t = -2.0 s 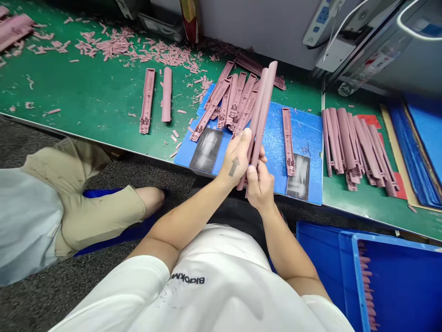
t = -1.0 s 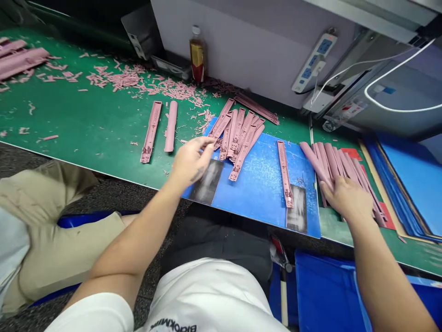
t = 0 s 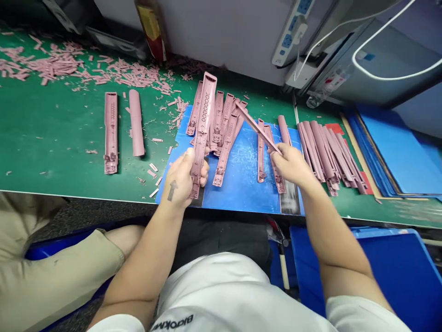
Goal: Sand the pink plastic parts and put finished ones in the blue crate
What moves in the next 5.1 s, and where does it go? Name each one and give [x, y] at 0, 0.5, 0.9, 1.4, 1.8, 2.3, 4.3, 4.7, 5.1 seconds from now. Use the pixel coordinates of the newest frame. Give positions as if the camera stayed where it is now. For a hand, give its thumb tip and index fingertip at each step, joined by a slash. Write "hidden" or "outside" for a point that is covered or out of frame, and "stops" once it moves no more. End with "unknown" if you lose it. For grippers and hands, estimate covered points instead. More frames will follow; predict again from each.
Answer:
pink plastic half shell: [202, 134] [232, 140] [250, 145] [318, 147] hidden hidden hidden hidden hidden
pink plastic half shell: [260, 130] [248, 146] [258, 149] [327, 156] hidden hidden hidden hidden hidden
pink plastic half shell: [274, 159] [274, 159] [274, 159] [274, 159] [281, 156] [304, 152] [280, 142] [288, 146] [300, 145]
pink plastic half shell: [261, 150] [261, 150] [261, 150] [259, 148] [258, 151] [265, 137] [276, 140] [280, 142] [296, 144]
pink plastic two-piece housing: [285, 136] [285, 136] [285, 136] [285, 136] [285, 147] [311, 151] hidden hidden hidden
left hand: [199, 148]/[204, 156] [230, 163]/[239, 173] [242, 177]/[251, 170] [259, 167]/[257, 159] [260, 163]/[254, 157] [257, 161]/[254, 164] [275, 180]/[288, 180] [265, 165]/[265, 156] [223, 164]/[218, 156]
right hand: [267, 154]/[266, 157] [237, 188]/[227, 178] [240, 194]/[225, 181] [309, 158]/[317, 159] [282, 171]/[283, 171] [293, 171]/[299, 168] [262, 195]/[245, 198] [276, 186]/[255, 178] [299, 147]/[304, 155]

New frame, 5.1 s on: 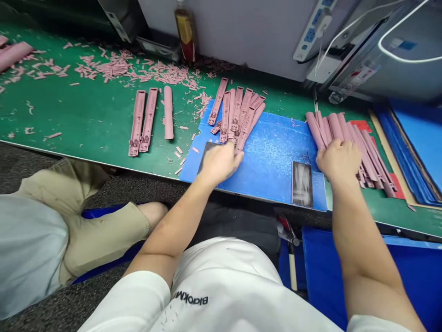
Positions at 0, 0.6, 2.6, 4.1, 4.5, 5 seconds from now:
pink plastic half shell: hidden [277, 157] [288, 117] [304, 134] [304, 133] [308, 133]
pink plastic half shell: hidden [230, 113] [282, 114] [300, 135] [301, 132] [305, 134]
left hand: [239, 150]/[235, 144] [236, 124]/[236, 113] [269, 140]/[281, 143] [211, 111]/[215, 106] [216, 142]/[222, 122] [252, 145]/[256, 138]
right hand: [317, 139]/[323, 148] [281, 163]/[279, 161] [270, 163]/[261, 147] [254, 134]/[262, 131] [293, 149]/[298, 144] [307, 146]/[311, 143]

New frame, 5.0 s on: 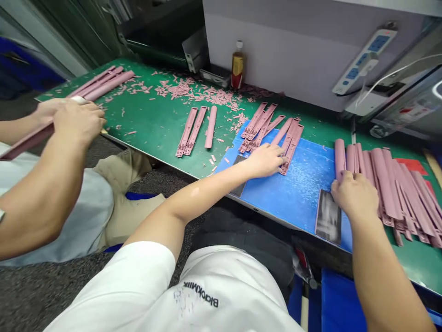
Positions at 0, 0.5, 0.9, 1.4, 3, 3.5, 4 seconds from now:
left hand: [280, 166]/[284, 160] [278, 192]/[285, 185] [248, 178]/[251, 173] [282, 207]/[285, 199] unknown
right hand: [339, 177]/[345, 175] [344, 205]/[344, 197] [351, 212]/[347, 206] [383, 212]/[381, 206] unknown

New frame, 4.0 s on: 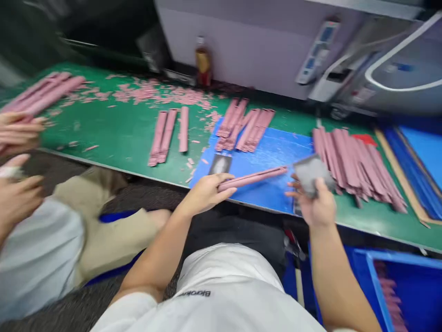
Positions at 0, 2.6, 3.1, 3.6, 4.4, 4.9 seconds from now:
red and grey sanding pad: hidden hidden [264, 179] [252, 189] [233, 184] [272, 172]
pink plastic two-piece housing: [251, 178] [249, 184] [250, 183] [258, 189] [251, 179] [252, 187]
left hand: [235, 188]/[237, 178] [242, 193]/[236, 181] [237, 194]/[238, 184] [242, 200]/[238, 188] [235, 193]/[236, 182] [241, 198]/[242, 190]

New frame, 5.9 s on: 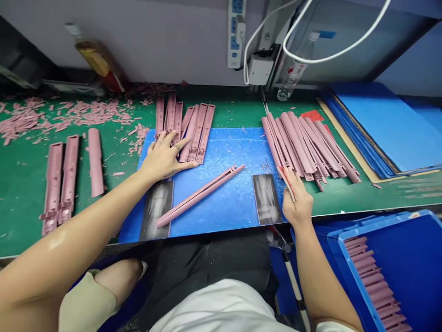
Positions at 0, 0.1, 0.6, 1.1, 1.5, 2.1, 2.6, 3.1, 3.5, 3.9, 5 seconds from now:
red and grey sanding pad: [285, 182] [287, 181] [293, 183] [280, 201] [257, 208] [268, 187] [227, 212] [215, 245] [268, 185] [295, 185] [292, 187]
pink plastic two-piece housing: [200, 196] [200, 196] [200, 196] [200, 196] [200, 196] [200, 196] [200, 196] [200, 196] [200, 196] [203, 190] [207, 145]
pink plastic two-piece housing: [272, 146] [272, 146] [274, 149] [238, 225] [236, 241] [228, 221] [233, 220] [233, 220] [232, 220] [209, 204] [213, 151]
left hand: [197, 161]/[187, 136] [202, 154]/[193, 129] [263, 126]/[267, 125] [211, 240]/[216, 220] [216, 257]/[219, 238] [207, 236]/[208, 216] [210, 249]/[209, 234] [215, 260]/[211, 241] [213, 251]/[208, 239] [181, 225]/[178, 209] [254, 129]/[264, 122]
right hand: [288, 187]/[286, 166] [288, 187]/[287, 165] [292, 188]/[290, 166] [278, 215]/[268, 189] [265, 222]/[247, 199] [271, 202]/[260, 177] [253, 219]/[230, 201] [245, 232]/[219, 216] [269, 205]/[252, 184] [293, 192]/[288, 171] [292, 195]/[292, 174]

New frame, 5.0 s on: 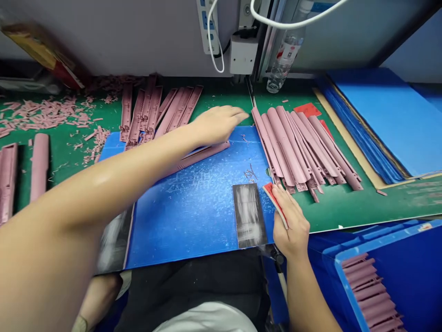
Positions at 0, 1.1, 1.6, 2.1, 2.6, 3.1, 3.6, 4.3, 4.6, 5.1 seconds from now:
red and grey sanding pad: [276, 203] [233, 207] [235, 195] [165, 237] [224, 190] [274, 199] [281, 206] [313, 232] [233, 205] [186, 262]
pink plastic two-piece housing: [266, 146] [177, 257] [163, 252] [160, 239] [145, 252] [142, 195] [137, 200] [128, 209] stops
pink plastic two-piece housing: hidden [264, 161] [264, 161] [264, 161] [264, 161] [264, 161] [272, 155] [220, 192] [130, 281] [136, 312]
left hand: [235, 130]/[247, 120] [155, 283]/[161, 259] [151, 269]/[149, 248] [148, 254]/[152, 234] [150, 262]/[150, 241] [126, 208]/[121, 200] [251, 130]/[262, 126] [193, 183]/[201, 168] [117, 286]/[125, 258] outside/[110, 325]
right hand: [278, 210]/[275, 188] [233, 232]/[203, 204] [244, 218]/[221, 192] [203, 233]/[165, 215] [227, 215]/[199, 190] [275, 204]/[268, 180] [282, 209]/[279, 186] [303, 237]/[306, 208] [237, 224]/[221, 195] [221, 254]/[190, 230]

